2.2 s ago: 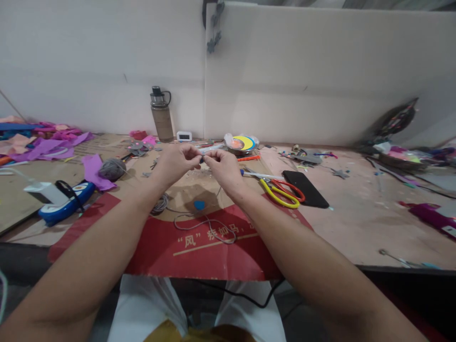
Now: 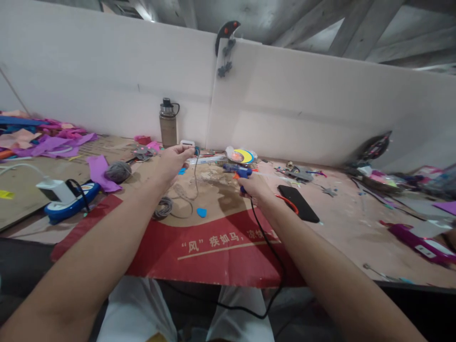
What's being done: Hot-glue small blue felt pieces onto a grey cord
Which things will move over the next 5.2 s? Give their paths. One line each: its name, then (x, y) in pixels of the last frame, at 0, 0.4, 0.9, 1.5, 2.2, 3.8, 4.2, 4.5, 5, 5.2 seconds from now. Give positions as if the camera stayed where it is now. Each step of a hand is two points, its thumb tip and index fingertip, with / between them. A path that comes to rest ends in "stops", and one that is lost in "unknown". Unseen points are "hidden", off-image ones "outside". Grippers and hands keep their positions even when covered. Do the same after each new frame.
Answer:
blue hot glue gun: (241, 173) (226, 156) (226, 160) (226, 161) (225, 161) (232, 181) (244, 181) stops
small blue felt piece wound with cord: (197, 151) (195, 151) (196, 153) (198, 153) (198, 154) (198, 152) (202, 156) (206, 161) (207, 164) (208, 164)
grey cord: (191, 198) (189, 197) (192, 197) (192, 198) (193, 198) (193, 197) (192, 196) (199, 191) stops
left hand: (196, 149)/(195, 152) (194, 150)/(192, 154) (196, 150)/(195, 153) (197, 151)/(197, 154) (197, 151)/(197, 155) (196, 152)/(195, 153) (199, 155)/(199, 156) (205, 159)/(204, 162) (208, 162)/(207, 165) (209, 162)/(207, 165)
right hand: (236, 179)/(237, 178) (219, 171)/(221, 161) (220, 176)/(220, 167) (220, 176)/(219, 164) (218, 177)/(218, 160) (230, 170)/(233, 171) (204, 161)/(208, 157) (210, 158)/(209, 160) stops

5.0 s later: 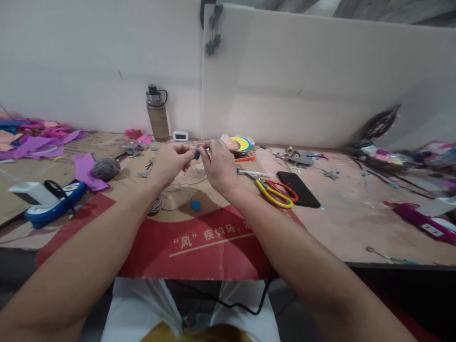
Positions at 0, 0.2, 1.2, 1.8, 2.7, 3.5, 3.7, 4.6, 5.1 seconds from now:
blue hot glue gun: (237, 172) (237, 172) (237, 172) (237, 172) (237, 172) (237, 172) (237, 172) (237, 172) (227, 173)
small blue felt piece wound with cord: (197, 155) (198, 155) (199, 158) (193, 155) (197, 152) (197, 160) (195, 156) (174, 142) (163, 134)
grey cord: (191, 185) (191, 184) (192, 185) (190, 188) (192, 188) (190, 188) (187, 189) (157, 185) (153, 220)
right hand: (200, 148)/(200, 149) (202, 147)/(202, 149) (201, 152)/(200, 154) (200, 155)/(200, 157) (198, 149)/(201, 154) (200, 158)/(203, 161) (199, 156)/(201, 155) (159, 173)/(155, 181) (227, 179)/(234, 179)

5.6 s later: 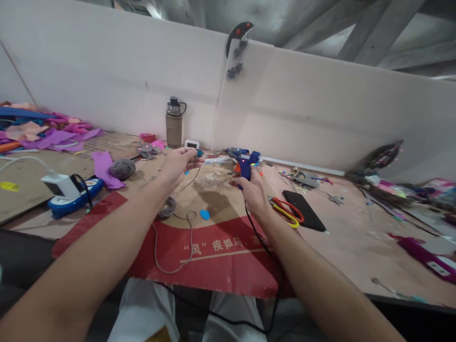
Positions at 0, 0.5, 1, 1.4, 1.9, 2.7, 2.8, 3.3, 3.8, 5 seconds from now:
blue hot glue gun: (244, 161) (237, 166) (236, 166) (236, 166) (236, 167) (236, 166) (236, 166) (240, 184) (250, 187) (250, 187)
small blue felt piece wound with cord: (199, 153) (204, 155) (206, 156) (205, 155) (205, 155) (205, 155) (203, 153) (203, 154) (209, 154) (215, 162)
grey cord: (165, 220) (173, 216) (176, 214) (176, 214) (175, 215) (176, 214) (176, 214) (176, 214) (192, 231) (193, 220)
left hand: (197, 151)/(197, 152) (204, 152)/(201, 156) (208, 154)/(204, 156) (207, 153)/(202, 156) (207, 153)/(202, 156) (206, 154)/(201, 156) (202, 153)/(199, 155) (201, 153)/(201, 154) (205, 155)/(206, 155) (216, 161)/(215, 162)
right hand: (237, 176)/(239, 167) (229, 181)/(228, 175) (229, 180)/(228, 175) (228, 181)/(228, 176) (227, 181)/(227, 177) (227, 181)/(226, 175) (229, 180)/(228, 176) (238, 185)/(249, 188) unknown

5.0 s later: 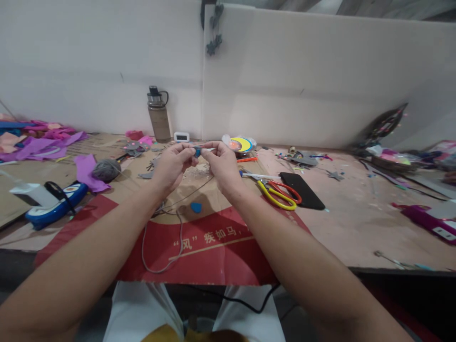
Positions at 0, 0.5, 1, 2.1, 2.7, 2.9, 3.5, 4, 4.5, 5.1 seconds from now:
right hand: (202, 148)/(203, 149) (207, 151)/(205, 155) (199, 155)/(200, 153) (197, 156)/(200, 152) (199, 154)/(199, 159) (200, 151)/(200, 154) (199, 151)/(199, 155) (201, 151)/(200, 156) (200, 153)/(200, 157) (203, 150)/(201, 152)

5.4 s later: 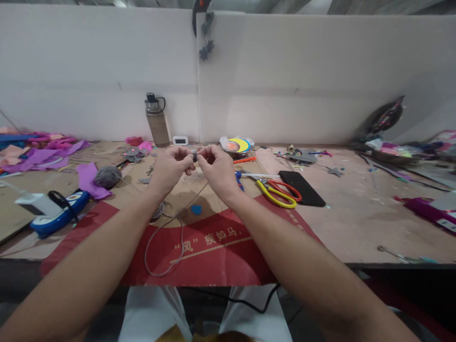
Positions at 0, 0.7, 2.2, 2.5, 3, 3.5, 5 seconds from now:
blue hot glue gun: (238, 177) (238, 177) (229, 179) (230, 159) (250, 73) (217, 150) (215, 153)
small blue felt piece wound with cord: (195, 157) (197, 157) (174, 142) (176, 144) (179, 147) (180, 147) (186, 148)
left hand: (196, 156)/(193, 158) (198, 157)/(196, 158) (173, 143)/(169, 146) (174, 145)/(172, 148) (178, 146)/(176, 150) (179, 147)/(176, 152) (185, 148)/(183, 154)
right hand: (199, 155)/(199, 157) (200, 156)/(202, 159) (231, 188)/(232, 188) (230, 171)/(231, 169) (236, 106)/(241, 90) (213, 162)/(212, 157) (211, 167)/(209, 150)

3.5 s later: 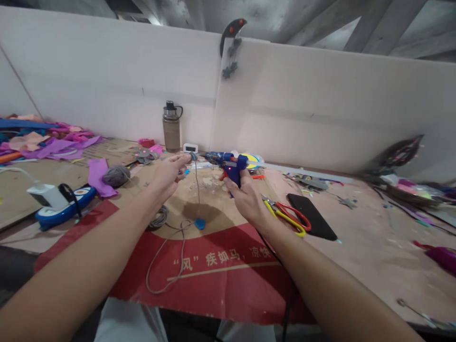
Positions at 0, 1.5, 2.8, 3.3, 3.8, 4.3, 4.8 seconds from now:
blue hot glue gun: (232, 165) (230, 168) (230, 169) (230, 169) (235, 168) (235, 191) hidden
small blue felt piece wound with cord: (194, 156) (200, 159) (197, 157) (199, 159) (192, 156) (205, 165) (213, 173)
left hand: (193, 156)/(189, 160) (199, 158)/(196, 163) (198, 158)/(193, 162) (200, 159)/(196, 164) (193, 155)/(188, 158) (203, 166)/(203, 164) (212, 173)/(210, 174)
right hand: (226, 177)/(225, 170) (223, 181)/(223, 164) (224, 181)/(223, 165) (223, 181)/(223, 164) (229, 177)/(229, 171) (231, 180)/(239, 183) (217, 176)/(218, 176)

